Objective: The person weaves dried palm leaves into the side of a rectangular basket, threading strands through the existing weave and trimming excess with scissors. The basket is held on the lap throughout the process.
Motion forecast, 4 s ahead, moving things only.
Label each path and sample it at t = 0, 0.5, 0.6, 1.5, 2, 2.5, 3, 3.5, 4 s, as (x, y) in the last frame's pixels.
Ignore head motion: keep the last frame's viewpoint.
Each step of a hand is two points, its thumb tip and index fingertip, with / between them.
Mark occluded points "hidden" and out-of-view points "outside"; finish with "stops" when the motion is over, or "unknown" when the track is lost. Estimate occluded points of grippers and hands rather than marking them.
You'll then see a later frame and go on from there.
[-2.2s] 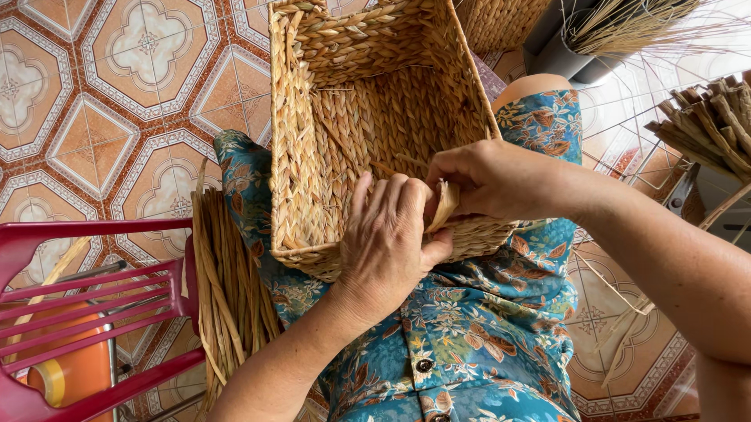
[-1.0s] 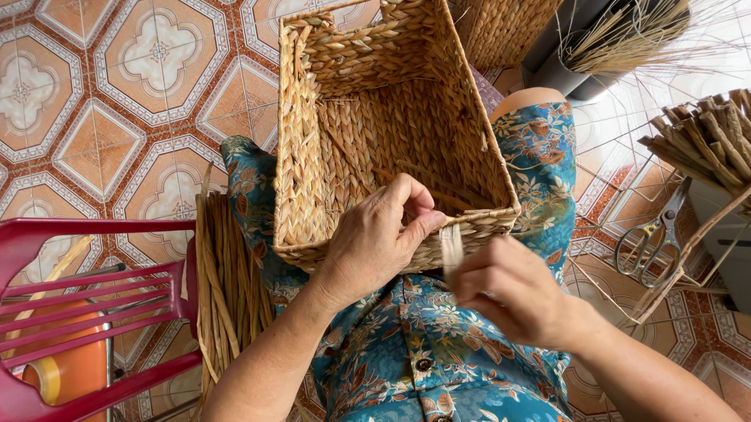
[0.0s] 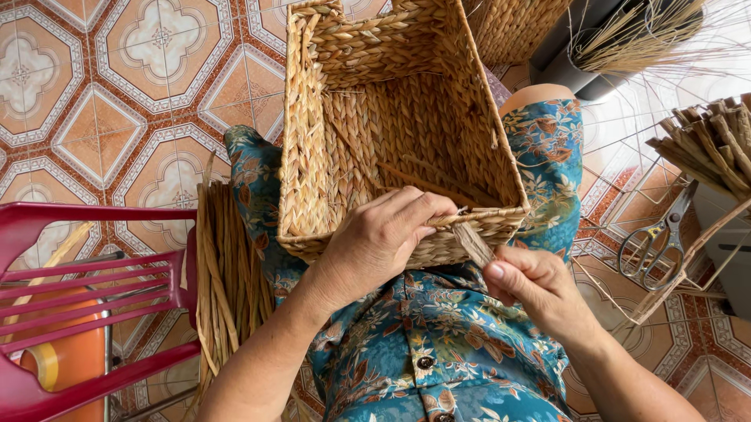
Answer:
rectangular woven basket: (395, 127) (397, 130) (397, 130) (401, 127) (401, 124) (406, 130) (403, 127) (412, 127) (410, 128)
short pale leaf strand: (474, 244) (485, 244) (488, 243) (469, 200) (469, 206) (468, 211) (474, 208) (476, 236) (491, 231)
left hand: (432, 235)/(449, 208) (433, 233)/(445, 213) (436, 237)/(448, 214) (462, 225)/(444, 207) (464, 226)/(445, 198) (463, 222)/(448, 207) (471, 204)/(454, 209) (469, 223)/(468, 214) (486, 218)/(486, 218)
right hand: (494, 267)/(503, 294) (515, 257)/(505, 293) (519, 253)/(506, 288) (483, 191)/(468, 174) (473, 201)/(465, 191) (469, 207)/(457, 194) (476, 237)/(476, 227) (516, 254)/(519, 245) (508, 234)/(528, 230)

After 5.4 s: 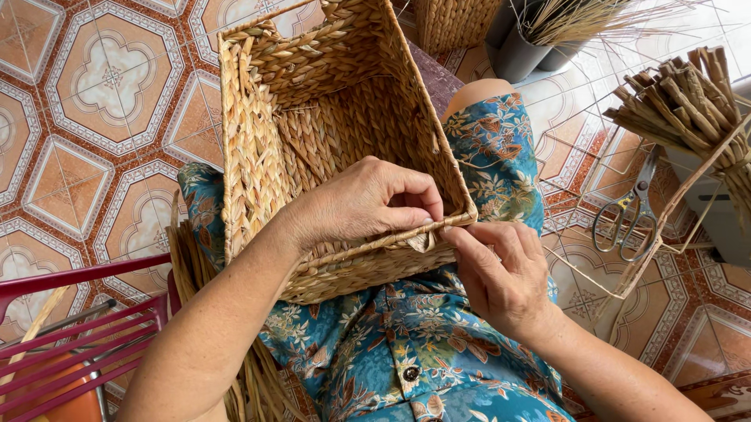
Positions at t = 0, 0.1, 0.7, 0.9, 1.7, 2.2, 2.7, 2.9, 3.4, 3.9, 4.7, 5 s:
short pale leaf strand: (422, 240) (423, 242) (430, 219) (437, 215) (445, 210) (444, 216) (458, 207) (460, 208) hidden hidden hidden hidden
left hand: (427, 223)/(434, 218) (428, 223)/(431, 219) (434, 202)/(432, 203) (445, 201)/(442, 200) (448, 203)/(439, 208) (441, 204)/(444, 198) (443, 211)/(448, 208) (442, 211)/(446, 208) (453, 213)/(454, 206) (442, 214)/(444, 212) (449, 216)/(447, 211) (437, 237)/(441, 216)
right hand: (466, 251)/(451, 230) (469, 249)/(453, 229) (467, 242)/(463, 225) (465, 241)/(466, 225) (478, 238)/(467, 227) (479, 236)/(468, 230) (485, 238)/(469, 227) (486, 238)/(466, 223) (490, 240)/(470, 223) (489, 240)/(469, 224) (456, 229)/(471, 230) (483, 221)/(490, 222)

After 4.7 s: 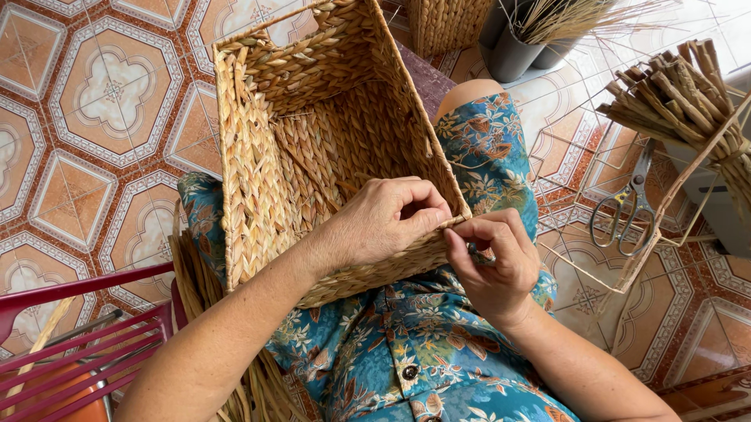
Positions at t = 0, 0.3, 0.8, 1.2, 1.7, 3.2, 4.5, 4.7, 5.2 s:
metal scissors: (629, 203) (629, 203) (629, 203) (629, 203) (619, 207) (505, 223) (487, 227) (507, 225) (495, 194)
left hand: (443, 216)/(441, 211) (431, 238)/(434, 217) (433, 235)/(421, 227) (419, 247)/(411, 225) (409, 239)/(409, 213) (477, 228)/(476, 215) (390, 235)/(382, 223) (319, 260)/(309, 215) (230, 178)/(214, 155)
right hand: (450, 229)/(465, 230) (477, 220)/(484, 221) (471, 221)/(486, 217) (499, 203)/(491, 197) (619, 213)/(639, 199) (493, 235)/(499, 219) (476, 242)/(490, 196) (491, 237)/(502, 190) (488, 216)/(491, 177)

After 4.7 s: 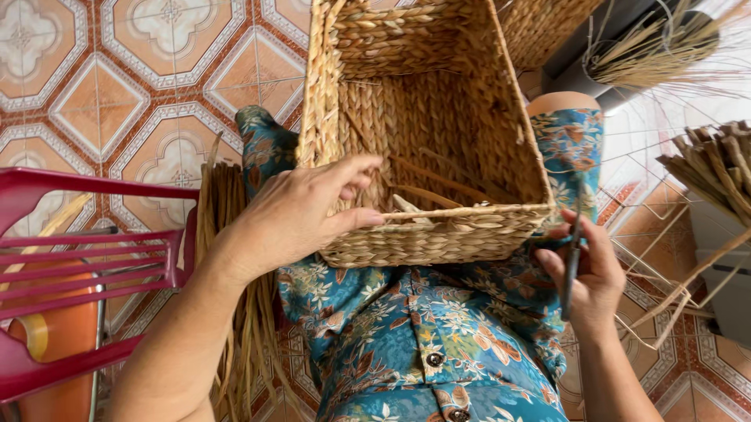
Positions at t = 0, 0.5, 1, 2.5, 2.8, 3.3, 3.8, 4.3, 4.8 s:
rectangular woven basket: (420, 129) (420, 125) (418, 109) (414, 101) (406, 89) (400, 88) (412, 92) (416, 74) (408, 57)
metal scissors: (573, 246) (575, 213) (551, 146) (521, 131) (537, 129) (521, 130) (529, 145) (560, 184) (523, 230)
left hand: (382, 220)/(381, 173) (309, 111)/(295, 83) (327, 102)/(321, 86) (326, 83)/(312, 54) (306, 77)/(277, 41) (310, 96)/(282, 67) (323, 91)/(295, 58) (329, 90)/(300, 59) (353, 81)/(334, 46)
right hand: (538, 254)/(567, 211) (548, 232)/(560, 196) (537, 167)/(539, 132) (505, 154)/(525, 115) (516, 146)/(541, 115) (500, 142)/(522, 106) (506, 157)/(528, 127) (533, 194)/(553, 163) (517, 225)/(498, 220)

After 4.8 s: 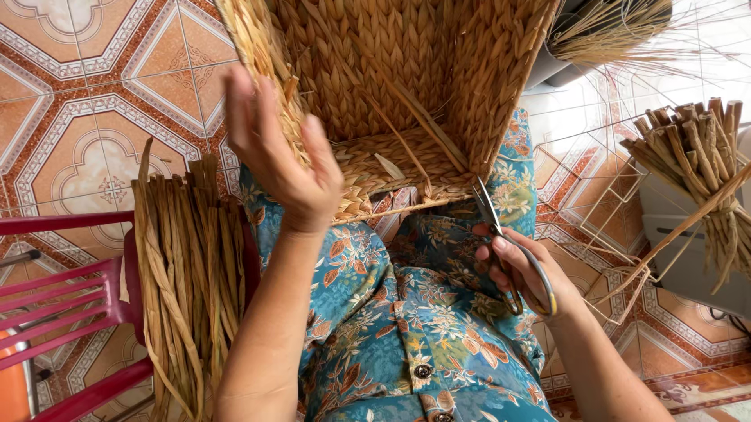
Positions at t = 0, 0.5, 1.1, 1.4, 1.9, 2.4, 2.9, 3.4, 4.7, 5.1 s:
metal scissors: (507, 249) (494, 229) (494, 232) (504, 227) (498, 210) (493, 207) (528, 235) (483, 227) (504, 232) (498, 228)
pair of dried leaf strands: (428, 123) (441, 140) (426, 130) (425, 136) (427, 150) (415, 133) outside (162, 298) stops
long thin dried leaf strand: (393, 129) (393, 129) (393, 129) (393, 129) (393, 129) (393, 129) (393, 129) (393, 129) (375, 114) (379, 116)
left hand: (317, 115)/(292, 82) (438, 135)/(445, 138) (432, 134)/(435, 132) (425, 141)/(434, 135) (448, 158)/(443, 156) (458, 132)/(445, 133) outside (370, 204)/(372, 192) (448, 188)/(438, 183) (461, 176)/(452, 173)
right hand: (499, 240)/(478, 232) (489, 210)/(467, 216) (478, 219)/(466, 220) (478, 248)/(506, 203) (480, 232)/(510, 194) (502, 223)/(504, 192) (511, 256)/(523, 215) (495, 256)/(489, 219) (511, 268)/(511, 218) (504, 265)/(502, 216)

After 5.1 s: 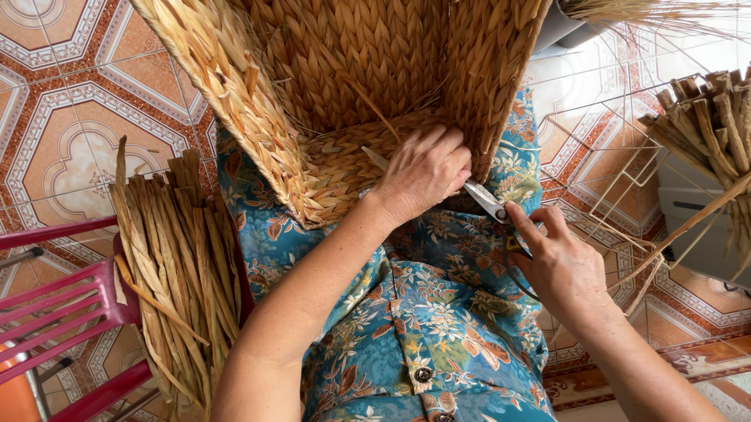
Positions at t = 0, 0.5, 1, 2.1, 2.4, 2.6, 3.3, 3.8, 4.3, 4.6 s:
metal scissors: (505, 220) (500, 216) (492, 219) (475, 213) (451, 208) (437, 202) (433, 203) (439, 223) (429, 191) (427, 186)
short pale leaf strand: (375, 158) (375, 158) (375, 158) (375, 158) (381, 163) (390, 166) (394, 164) hidden hidden hidden
long thin dried leaf strand: (373, 108) (372, 104) (365, 98) (388, 94) (374, 106) (390, 100) (403, 92) (369, 83) (441, 102) (428, 98)
left hand: (465, 168)/(455, 165) (434, 170)/(433, 166) (444, 136)/(439, 140) (393, 125)/(389, 127) (384, 163)/(372, 154) (395, 161)/(389, 153) (403, 157)/(396, 149) (365, 121)/(362, 119) (401, 157)/(390, 151) (391, 138)/(386, 135)
right hand: (511, 260)/(510, 209) (493, 259)/(506, 204) (497, 252)/(494, 202) (468, 252)/(475, 198) (452, 258)/(457, 190) (433, 250)/(438, 185) (444, 241)/(436, 187) (450, 255)/(447, 202) (437, 237)/(441, 177) (447, 226)/(437, 175)

